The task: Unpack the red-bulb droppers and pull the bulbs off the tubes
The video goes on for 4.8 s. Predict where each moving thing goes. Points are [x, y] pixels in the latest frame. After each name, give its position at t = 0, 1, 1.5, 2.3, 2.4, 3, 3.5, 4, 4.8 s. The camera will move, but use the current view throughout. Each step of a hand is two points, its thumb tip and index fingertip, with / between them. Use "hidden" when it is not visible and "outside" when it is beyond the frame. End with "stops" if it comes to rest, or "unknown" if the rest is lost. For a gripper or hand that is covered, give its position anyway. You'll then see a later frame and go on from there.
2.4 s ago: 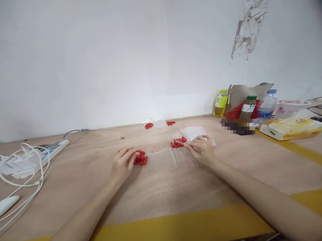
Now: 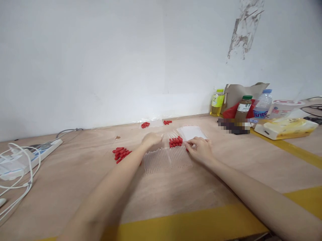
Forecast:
red rubber dropper bulb: hidden [157, 169] [127, 153] [118, 148] [117, 149] hidden hidden hidden hidden
clear dropper tube: [163, 137] [165, 168] [182, 155] [176, 155] [176, 155] hidden hidden hidden hidden
left hand: [164, 138]/[160, 140] [156, 169]/[154, 169] [131, 158]/[135, 159] [123, 147]/[121, 146] [123, 148]/[121, 148] [125, 145]/[123, 147] [177, 143]/[170, 143] unknown
right hand: [187, 143]/[186, 146] [169, 166]/[169, 167] [178, 154]/[177, 158] [178, 155]/[177, 155] [177, 156]/[177, 155] [189, 141]/[191, 148] [190, 140]/[193, 147] [189, 141]/[190, 147] [168, 165]/[165, 165]

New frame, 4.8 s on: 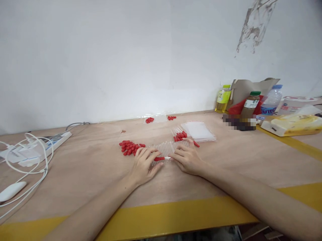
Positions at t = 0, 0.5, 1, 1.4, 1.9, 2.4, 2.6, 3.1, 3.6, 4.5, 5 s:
red rubber dropper bulb: [159, 159] [162, 161] [127, 139] [122, 137] [124, 143] hidden hidden hidden hidden hidden hidden
clear dropper tube: [170, 158] [171, 160] [179, 140] [178, 145] [174, 151] hidden hidden hidden hidden hidden hidden
red rubber dropper bulb: hidden hidden hidden hidden hidden hidden hidden hidden [171, 135] [163, 158] [164, 164]
clear dropper tube: hidden hidden hidden hidden hidden hidden hidden hidden [170, 128] [170, 158] [172, 162]
left hand: [160, 162]/[161, 155] [162, 161]/[159, 162] [125, 142]/[128, 139] [122, 140]/[118, 134] [132, 143]/[131, 142] [126, 140]/[126, 139] [144, 140]/[143, 141] [174, 137]/[171, 138] [176, 129]/[173, 133] [163, 160]/[164, 157] [162, 165]/[161, 166]
right hand: [173, 157]/[170, 156] [174, 159]/[174, 160] [184, 139]/[182, 140] [181, 143]/[178, 144] [173, 155]/[175, 149] [178, 147]/[180, 146] [181, 166]/[184, 151] [178, 164]/[183, 149] [178, 162]/[183, 149] [172, 158]/[171, 158] [177, 159]/[176, 161]

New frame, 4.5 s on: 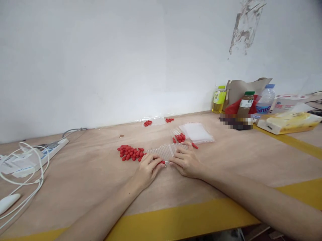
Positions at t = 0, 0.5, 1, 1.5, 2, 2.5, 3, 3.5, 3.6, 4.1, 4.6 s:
red rubber dropper bulb: [162, 162] [164, 168] [119, 143] [126, 146] hidden hidden hidden hidden hidden hidden hidden
clear dropper tube: [170, 162] [172, 166] [182, 146] [178, 152] hidden hidden hidden hidden hidden hidden hidden
red rubber dropper bulb: hidden hidden hidden hidden hidden hidden hidden [164, 161] [164, 160] [165, 165] [146, 152]
clear dropper tube: hidden hidden hidden hidden hidden hidden [174, 132] [174, 159] [174, 158] [173, 162] [184, 140]
left hand: [163, 165]/[163, 161] [161, 170]/[161, 171] [119, 145]/[121, 141] [133, 144]/[132, 143] [135, 140]/[132, 145] [177, 138]/[173, 139] [176, 133]/[173, 139] [162, 164]/[161, 163] [163, 163]/[162, 159] [164, 165]/[163, 167] [143, 155]/[146, 152]
right hand: [171, 162]/[170, 162] [176, 163]/[175, 165] [185, 143]/[183, 144] [178, 151]/[178, 149] [176, 153]/[178, 151] [193, 134]/[191, 138] [192, 135]/[191, 136] [176, 159]/[174, 157] [176, 158]/[174, 157] [177, 161]/[178, 163] [188, 140]/[185, 140]

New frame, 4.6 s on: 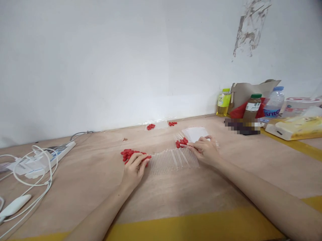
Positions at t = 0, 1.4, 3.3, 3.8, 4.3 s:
red rubber dropper bulb: [148, 157] [124, 149] hidden hidden hidden
clear dropper tube: [186, 145] [184, 156] hidden hidden hidden
left hand: [145, 160]/[148, 157] [125, 149]/[123, 149] [119, 155]/[117, 154] [117, 156]/[116, 154] [116, 153]/[114, 151]
right hand: [191, 145]/[188, 146] [183, 155]/[183, 153] [190, 144]/[189, 146] [179, 140]/[181, 142] [179, 139]/[180, 140]

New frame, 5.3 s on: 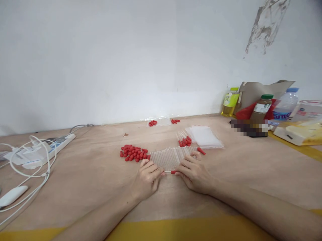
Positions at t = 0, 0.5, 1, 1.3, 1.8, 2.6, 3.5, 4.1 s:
red rubber dropper bulb: [174, 172] [190, 149] [201, 150] stops
clear dropper tube: [167, 173] [157, 157] [153, 153] [155, 158] hidden hidden hidden hidden
red rubber dropper bulb: hidden hidden hidden hidden hidden [189, 141] [179, 168] [191, 157]
clear dropper tube: hidden hidden hidden hidden hidden [184, 134] [171, 170] [160, 159]
left hand: [162, 172]/[165, 174] [150, 162]/[156, 158] [150, 157]/[154, 157] [157, 163]/[159, 161] [162, 179]/[161, 163] [154, 169]/[158, 164] [164, 173]/[168, 168] [150, 163]/[155, 159]
right hand: [178, 170]/[178, 173] [194, 150]/[189, 151] [205, 155]/[205, 153] [203, 158]/[203, 155] [196, 145]/[197, 148] [188, 138]/[191, 140] [185, 167]/[178, 163] [195, 157]/[191, 156]

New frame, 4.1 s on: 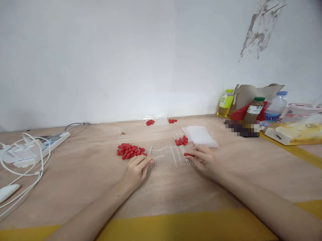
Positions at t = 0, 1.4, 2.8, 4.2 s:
red rubber dropper bulb: [187, 155] [198, 149] hidden hidden
red rubber dropper bulb: hidden hidden [182, 141] [190, 150]
clear dropper tube: hidden hidden [174, 134] [152, 154]
left hand: [147, 160]/[152, 158] [156, 167]/[157, 159] [150, 163]/[150, 148] [145, 160]/[152, 158]
right hand: [190, 155]/[187, 154] [200, 147]/[200, 150] [180, 139]/[182, 142] [190, 152]/[187, 153]

